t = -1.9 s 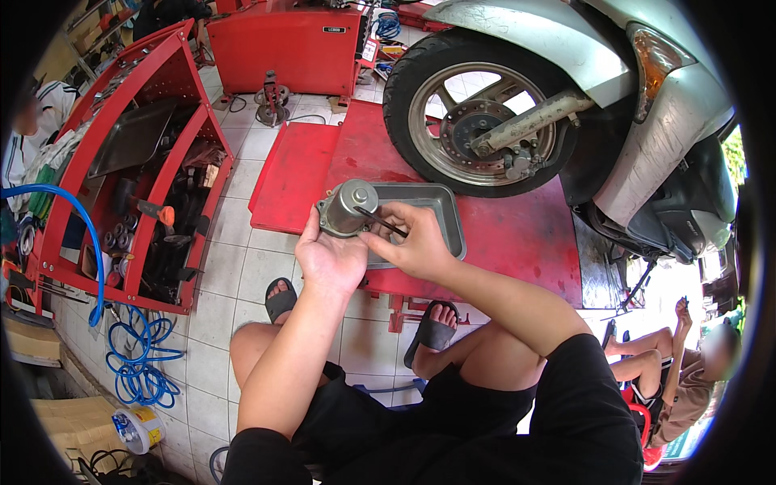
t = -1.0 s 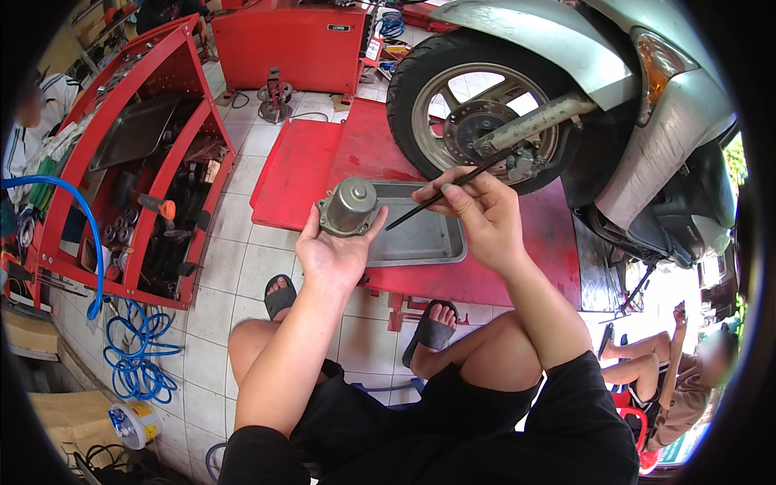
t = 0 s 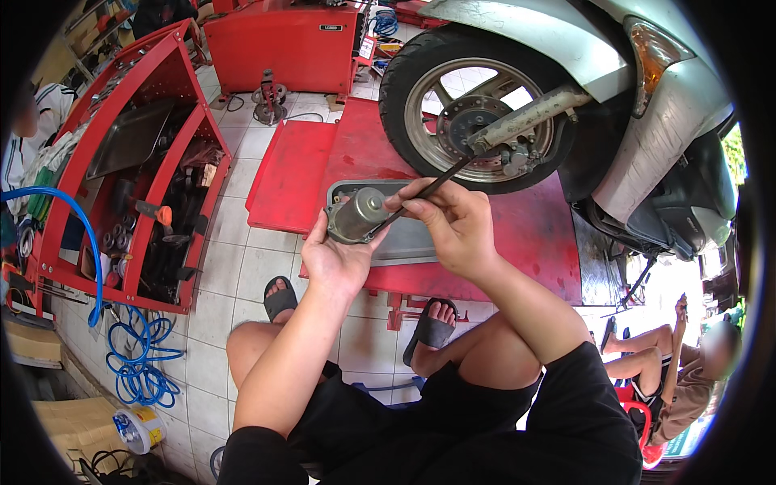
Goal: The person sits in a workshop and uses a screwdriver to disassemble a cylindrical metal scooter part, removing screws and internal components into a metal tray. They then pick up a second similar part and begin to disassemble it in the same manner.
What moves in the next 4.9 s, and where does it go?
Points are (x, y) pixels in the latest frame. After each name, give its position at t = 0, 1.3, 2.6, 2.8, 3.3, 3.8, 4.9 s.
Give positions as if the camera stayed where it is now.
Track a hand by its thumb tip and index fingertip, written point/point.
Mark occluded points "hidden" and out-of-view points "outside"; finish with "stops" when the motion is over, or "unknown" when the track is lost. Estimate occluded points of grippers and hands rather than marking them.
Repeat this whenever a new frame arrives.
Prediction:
long black screwdriver shaft: (427, 190) (430, 195) (427, 195) (430, 194) (433, 198) (425, 211) (427, 197)
right hand: (409, 200)/(404, 193) (414, 210)/(409, 168) (408, 216)/(405, 177) (403, 216)/(401, 177) (403, 216)/(400, 185) (394, 233)/(396, 214) (390, 224)/(395, 216)

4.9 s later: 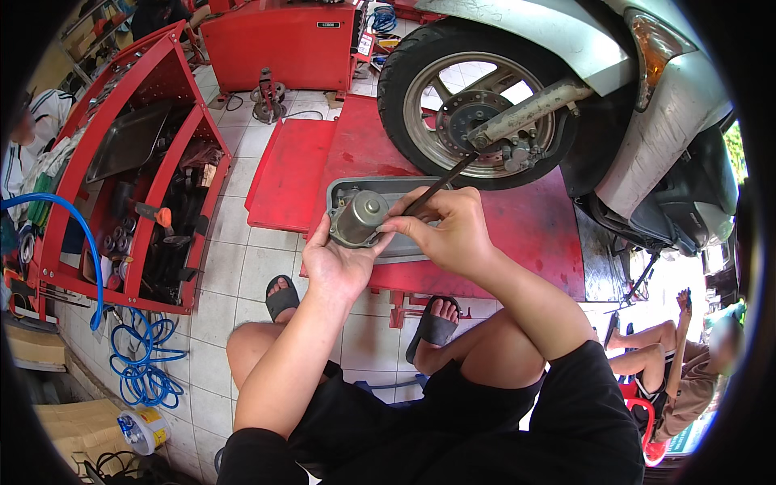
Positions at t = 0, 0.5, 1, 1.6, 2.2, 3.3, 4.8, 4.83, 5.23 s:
cylindrical metal starter motor: (360, 218) (359, 219) (359, 219) (359, 219) (355, 216) (375, 257) (392, 244) (391, 242) (381, 245)
long black screwdriver shaft: (428, 194) (428, 194) (428, 195) (428, 195) (480, 160) (489, 176) (490, 229) (494, 225) (484, 255)

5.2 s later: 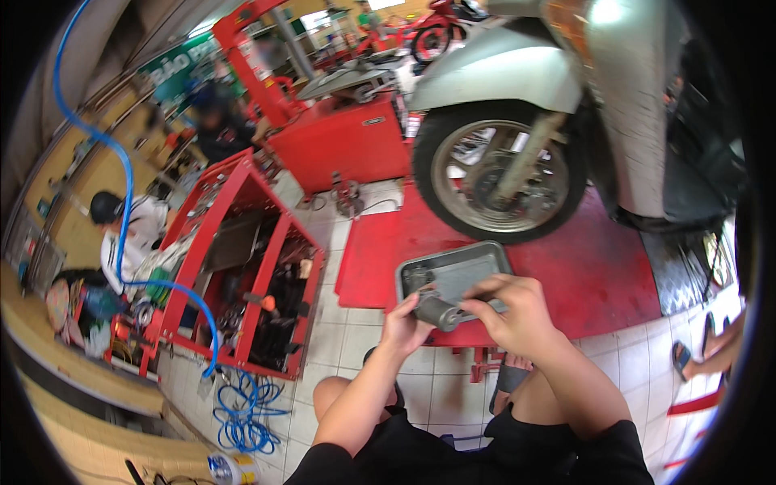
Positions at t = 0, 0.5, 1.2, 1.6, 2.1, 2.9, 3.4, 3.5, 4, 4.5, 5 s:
cylindrical metal starter motor: (435, 310) (420, 304) (376, 331) (383, 335) (387, 348) (413, 345) (415, 344) stops
long black screwdriver shaft: (487, 306) (499, 232) (505, 283) (510, 281) (456, 252) (410, 334) (411, 331) (413, 329) (415, 326) (426, 326) (426, 323)
left hand: (414, 294)/(433, 284) (392, 288)/(422, 266) (342, 299)/(381, 290) (346, 310)/(386, 298) (352, 343)/(396, 319) (399, 335)/(419, 311) (398, 332)/(419, 306) (397, 330)/(418, 304) (393, 333)/(419, 299) (397, 328)/(423, 297) (399, 326)/(425, 294)
right hand: (469, 305)/(473, 297) (493, 245)/(497, 249) (508, 287)/(507, 284) (506, 286)/(507, 284) (450, 267)/(455, 262) (426, 336)/(420, 327) (424, 333)/(417, 321) stops

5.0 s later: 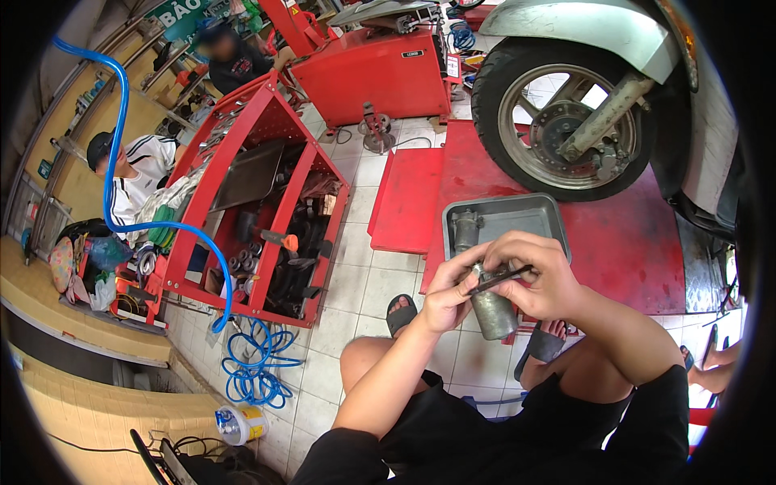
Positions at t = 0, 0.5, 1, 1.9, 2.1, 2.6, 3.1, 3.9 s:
cylindrical metal starter motor: (491, 306) (483, 287) (485, 297) (489, 299) (489, 299) (492, 300) (474, 275) (464, 287)
long black screwdriver shaft: (506, 278) (558, 201) (584, 234) (567, 213) (571, 218) (571, 219) (551, 212) (545, 232)
left hand: (474, 278)/(497, 242) (452, 259)/(490, 230) (469, 269)/(496, 251) (476, 268)/(501, 252) (477, 268)/(499, 250) (482, 270)/(502, 255) (446, 246)/(475, 228) (431, 261)/(473, 240)
right hand: (495, 286)/(498, 268) (547, 211)/(530, 214) (566, 244)/(551, 239) (542, 229)/(538, 208) (542, 235)/(541, 221) (534, 239)/(540, 234) (551, 216)/(549, 213) (549, 249)/(551, 241)

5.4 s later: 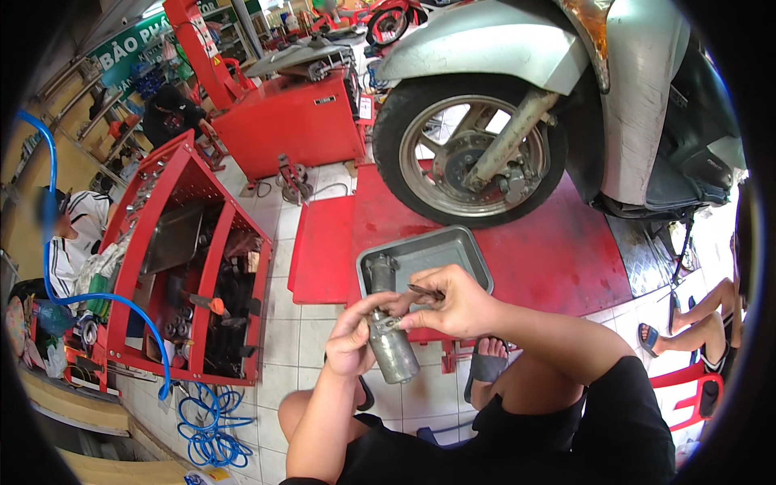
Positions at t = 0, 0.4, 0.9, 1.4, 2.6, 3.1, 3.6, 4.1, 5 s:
long black screwdriver shaft: (427, 292) (433, 309) (435, 314) (438, 314) (443, 299) (439, 311) (474, 251) stops
left hand: (363, 330)/(396, 295) (365, 328)/(399, 293) (364, 324)/(398, 289) (367, 319)/(401, 286) (368, 317)/(397, 276) (360, 321)/(395, 276) (364, 314)/(398, 296) (365, 315)/(400, 299) (378, 315)/(410, 301)
right hand: (405, 330)/(401, 314) (409, 328)/(403, 310) (403, 329)/(403, 308) (400, 328)/(403, 306) (401, 326)/(411, 302) (407, 318)/(405, 293) (478, 246)/(461, 244) (476, 256)/(459, 259) (446, 281)/(445, 263)

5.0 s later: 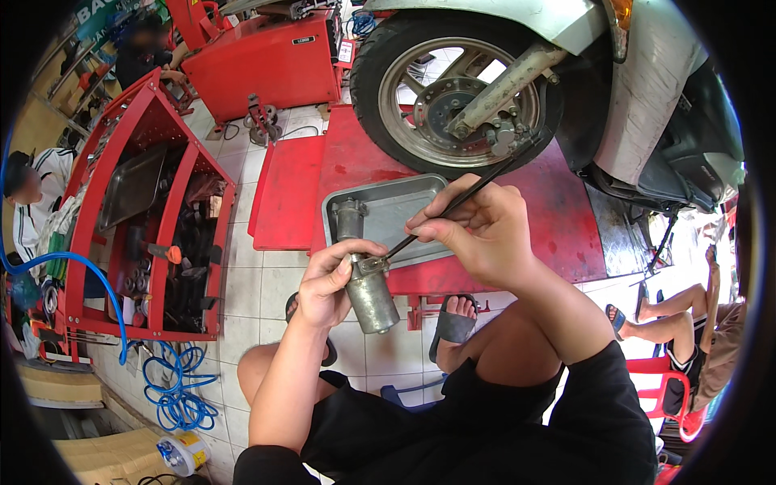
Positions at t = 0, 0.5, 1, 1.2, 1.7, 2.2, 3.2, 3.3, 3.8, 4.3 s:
cylindrical metal starter motor: (371, 295) (372, 294) (373, 293) (373, 281) (355, 247) (405, 204) (427, 206) stops
long black screwdriver shaft: (462, 198) (471, 206) (472, 207) (467, 198) (379, 215) (443, 207) (449, 223) (452, 225) (429, 194) hidden
left hand: (343, 263)/(379, 249) (343, 262)/(379, 249) (343, 261)/(379, 248) (337, 244)/(370, 232) (314, 215)/(336, 211) (276, 199)/(316, 194) (264, 203)/(316, 187) (266, 203)/(315, 188) (299, 205)/(317, 198) (313, 202)/(326, 193)
right hand: (425, 227)/(425, 207) (419, 237)/(413, 234) (413, 237)/(410, 232) (428, 216)/(411, 208) (368, 260)/(386, 240) (420, 196)/(423, 210) (433, 207)/(440, 218) (434, 212)/(449, 216) (424, 223)/(444, 215) (428, 225)/(446, 215)

